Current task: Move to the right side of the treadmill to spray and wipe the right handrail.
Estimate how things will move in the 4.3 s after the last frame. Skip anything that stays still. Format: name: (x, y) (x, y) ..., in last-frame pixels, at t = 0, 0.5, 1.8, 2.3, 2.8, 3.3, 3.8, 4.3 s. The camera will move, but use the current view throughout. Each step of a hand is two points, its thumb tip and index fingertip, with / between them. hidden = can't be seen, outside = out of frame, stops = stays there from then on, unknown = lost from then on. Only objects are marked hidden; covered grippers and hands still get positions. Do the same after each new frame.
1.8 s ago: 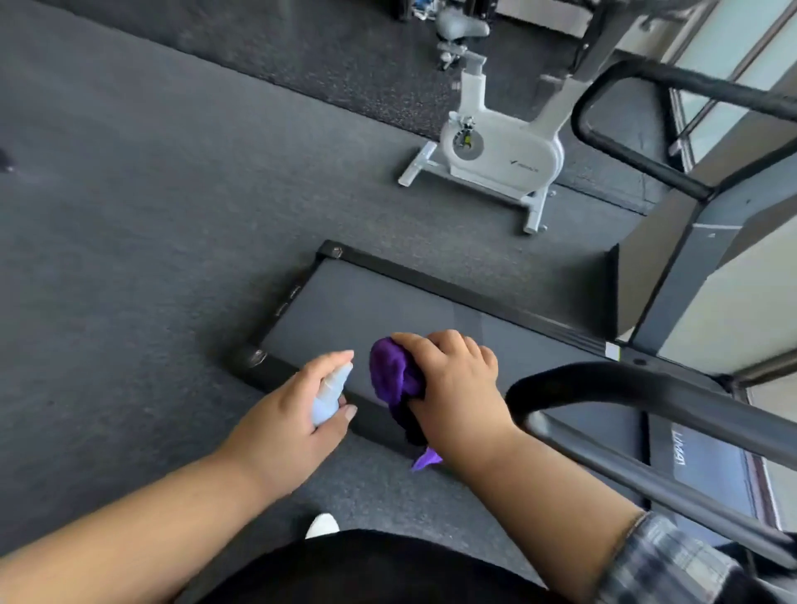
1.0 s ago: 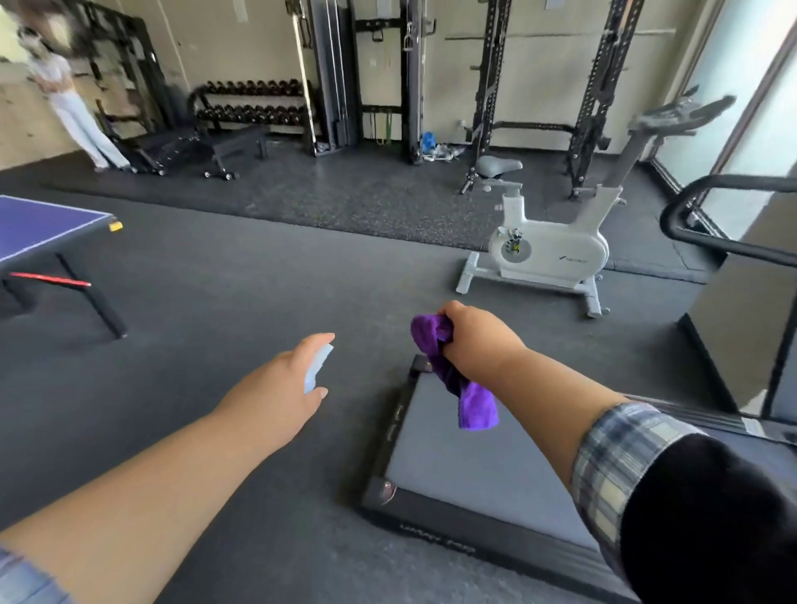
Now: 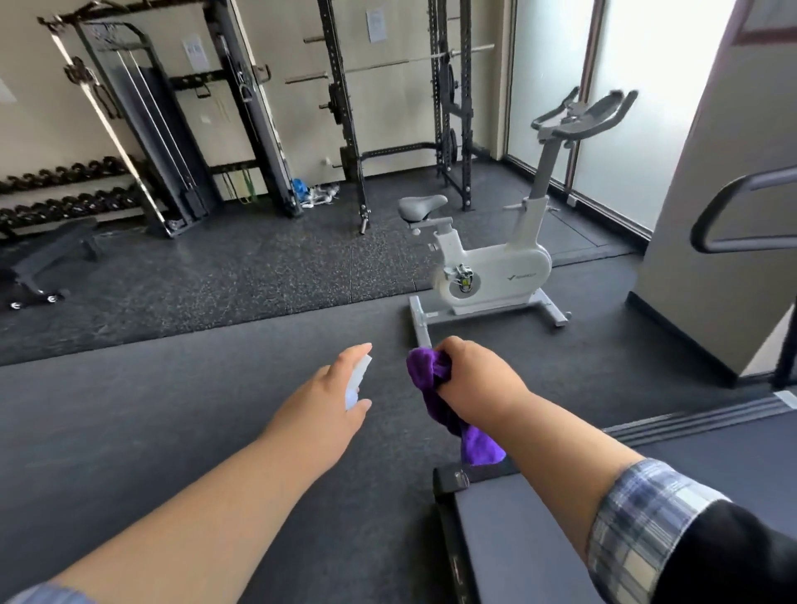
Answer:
small white spray bottle: (355, 385) (355, 295) (573, 163) (671, 149) (736, 141) (748, 139) (739, 152) (736, 160)
purple cloth: (443, 399) (403, 318) (574, 179) (670, 157) (737, 156) (738, 115) (760, 158) (776, 175)
left hand: (365, 398)/(364, 344) (361, 307)/(366, 271) (573, 172)/(591, 153) (665, 159)/(698, 137) (730, 145)/(767, 134) (743, 138)/(763, 137) (739, 152)/(759, 150) (737, 161)/(757, 158)
right hand: (443, 377)/(440, 365) (410, 304)/(414, 294) (584, 167)/(591, 167) (678, 140)/(691, 153) (752, 149)/(756, 161) (727, 116)/(740, 124) (735, 162)/(793, 152) (777, 179)/outside

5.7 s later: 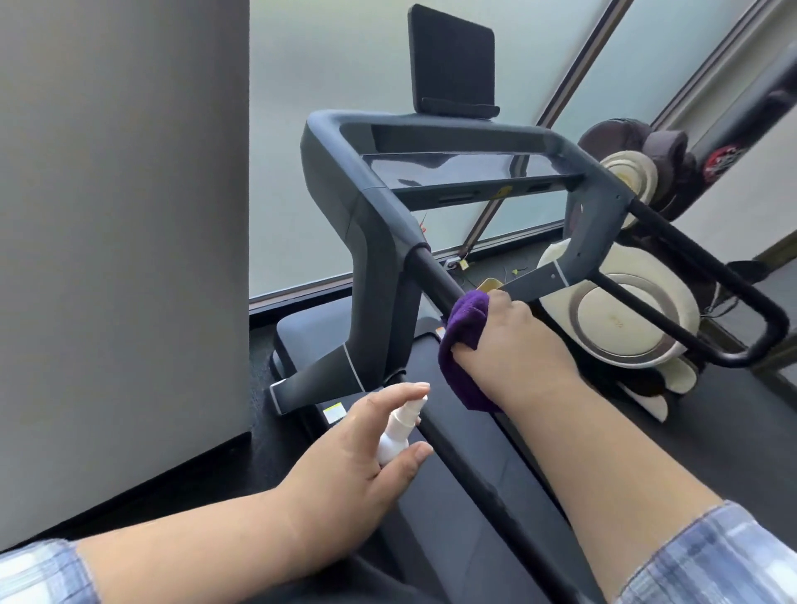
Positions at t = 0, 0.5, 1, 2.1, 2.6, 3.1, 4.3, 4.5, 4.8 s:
small white spray bottle: (394, 442) (306, 399) (412, 497) outside outside outside (474, 504) (402, 436) (392, 412)
purple cloth: (462, 342) (417, 280) (444, 309) (678, 583) outside outside (497, 383) (439, 309) (412, 271)
left hand: (424, 453)/(423, 389) (335, 407)/(341, 354) (447, 514)/(444, 437) outside outside outside (502, 516)/(494, 441) (427, 443)/(427, 385) (417, 423)/(425, 369)
right hand: (452, 340)/(491, 312) (407, 286)/(445, 246) (441, 323)/(469, 281) (661, 603)/(686, 518) outside/(643, 602) outside/(726, 542) (489, 373)/(520, 352) (434, 310)/(467, 282) (410, 284)/(440, 248)

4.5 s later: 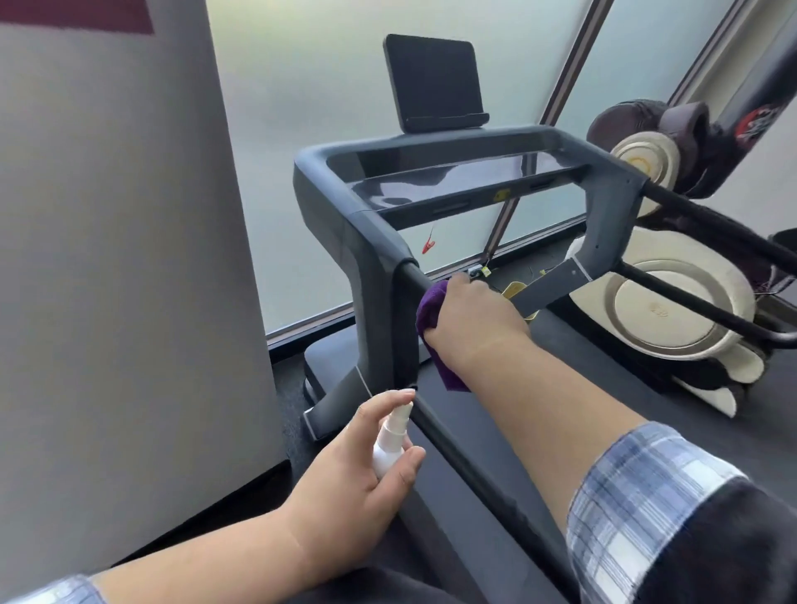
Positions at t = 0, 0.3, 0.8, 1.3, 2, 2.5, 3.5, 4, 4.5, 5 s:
small white spray bottle: (389, 453) (378, 430) (509, 522) outside (599, 566) (461, 357) (485, 349) (587, 454) outside outside
purple cloth: (432, 321) (404, 287) (527, 400) outside outside (594, 465) (581, 455) outside outside outside
left hand: (414, 458)/(410, 400) (404, 439)/(408, 383) (535, 541)/(548, 472) outside/(682, 563) (632, 587)/(635, 514) (485, 369)/(493, 311) (492, 358)/(520, 316) (592, 464)/(622, 423) outside/(766, 583) outside
right hand: (427, 323)/(458, 291) (402, 300)/(429, 261) (523, 421)/(547, 382) outside/(718, 558) outside (583, 491)/(620, 422) (548, 493)/(572, 419) outside outside outside

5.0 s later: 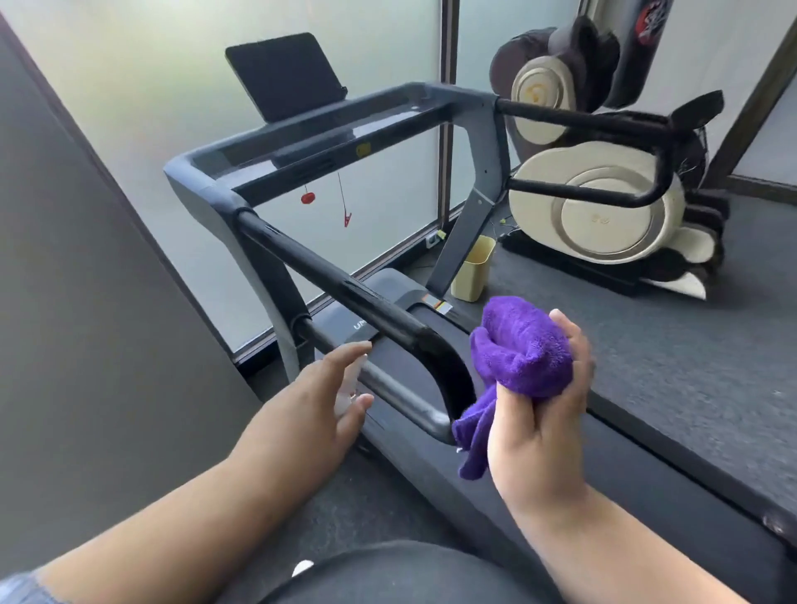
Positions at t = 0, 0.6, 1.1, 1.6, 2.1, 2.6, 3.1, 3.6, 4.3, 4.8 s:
small white spray bottle: (346, 391) (290, 398) (244, 347) (177, 338) (172, 311) (177, 305) (197, 332) (256, 353) (354, 452) (365, 470)
purple cloth: (513, 359) (401, 332) (314, 282) (242, 236) (268, 242) (247, 229) (253, 234) (315, 275) (434, 358) (468, 419)
left hand: (368, 398)/(364, 344) (318, 401)/(305, 351) (272, 346)/(255, 302) (205, 337)/(186, 297) (199, 315)/(181, 273) (199, 309)/(191, 269) (220, 338)/(217, 295) (285, 355)/(271, 308) (389, 451)/(374, 396) (399, 473)/(393, 411)
right hand: (497, 362)/(541, 316) (390, 372)/(390, 317) (333, 305)/(310, 253) (264, 246)/(238, 207) (264, 263)/(279, 211) (248, 245)/(260, 208) (260, 248)/(272, 215) (318, 292)/(337, 259) (412, 388)/(442, 319) (434, 423)/(450, 401)

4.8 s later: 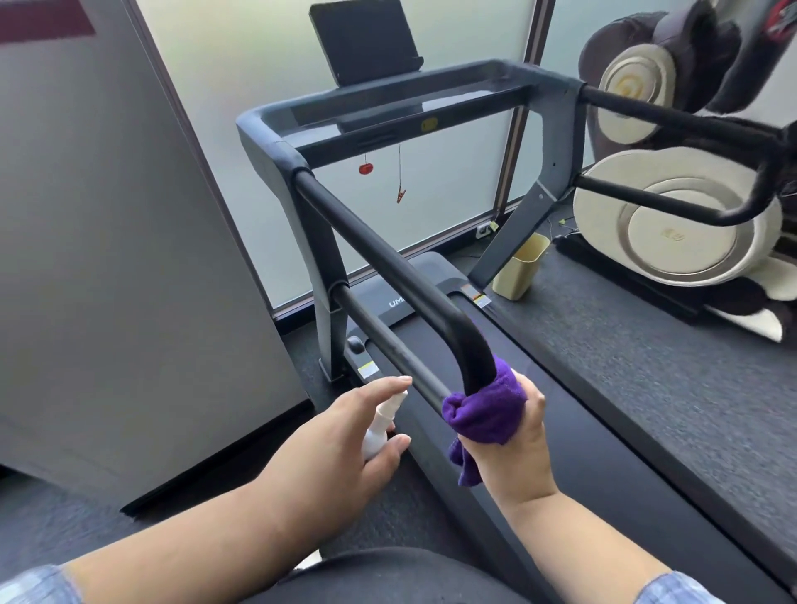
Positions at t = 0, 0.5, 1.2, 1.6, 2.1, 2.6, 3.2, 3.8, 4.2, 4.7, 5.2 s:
small white spray bottle: (375, 436) (373, 417) (351, 400) (321, 341) (251, 272) (255, 249) (266, 279) (304, 324) (301, 328) (374, 331) (352, 318)
purple cloth: (486, 411) (440, 314) (456, 329) (383, 265) (315, 205) (303, 193) (371, 270) (307, 356) (319, 366) (397, 347) (384, 347)
left hand: (408, 446)/(411, 386) (404, 430)/(413, 373) (382, 411)/(383, 354) (347, 345)/(343, 298) (274, 279)/(264, 238) (272, 258)/(279, 222) (281, 293)/(291, 254) (318, 332)/(343, 320) (315, 342)/(345, 325) (394, 334)/(399, 319) (370, 318)/(372, 302)
right hand: (451, 409)/(471, 391) (416, 339)/(461, 278) (428, 348)/(468, 297) (378, 285)/(407, 255) (318, 219)/(340, 191) (316, 203)/(323, 167) (371, 285)/(357, 252) (293, 391)/(323, 330) (336, 369)/(364, 347) (411, 352)/(440, 324) (347, 362)/(407, 318)

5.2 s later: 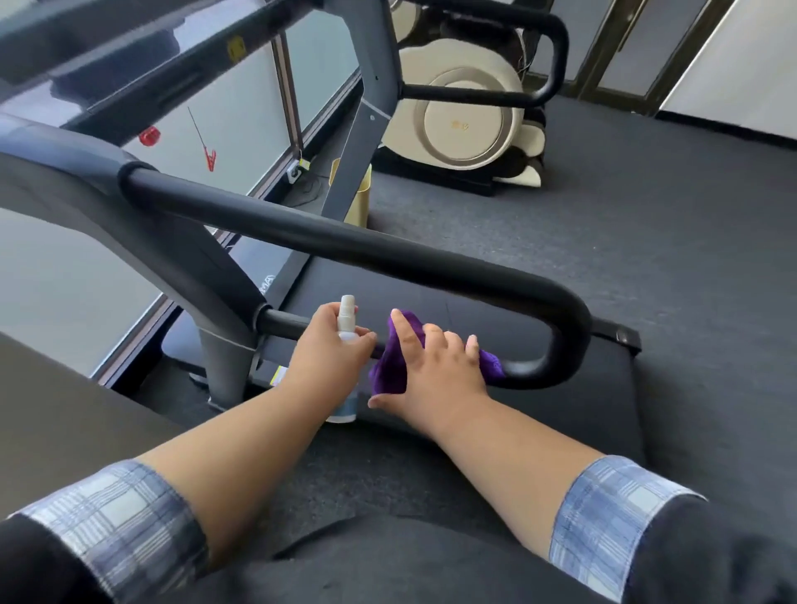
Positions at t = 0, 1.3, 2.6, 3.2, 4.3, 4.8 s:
small white spray bottle: (346, 346) (237, 450) (222, 394) (359, 362) (284, 395) (261, 407)
purple cloth: (398, 355) (308, 345) (270, 328) (434, 365) (352, 338) (291, 324)
left hand: (371, 334)/(358, 314) (271, 439)/(231, 397) (255, 395)/(241, 347) (385, 376)/(385, 327) (312, 402)/(305, 353) (292, 412)/(284, 362)
right hand: (366, 398)/(402, 309) (303, 354)/(301, 295) (273, 349)/(277, 296) (446, 394)/(449, 354) (354, 365)/(347, 300) (317, 354)/(286, 299)

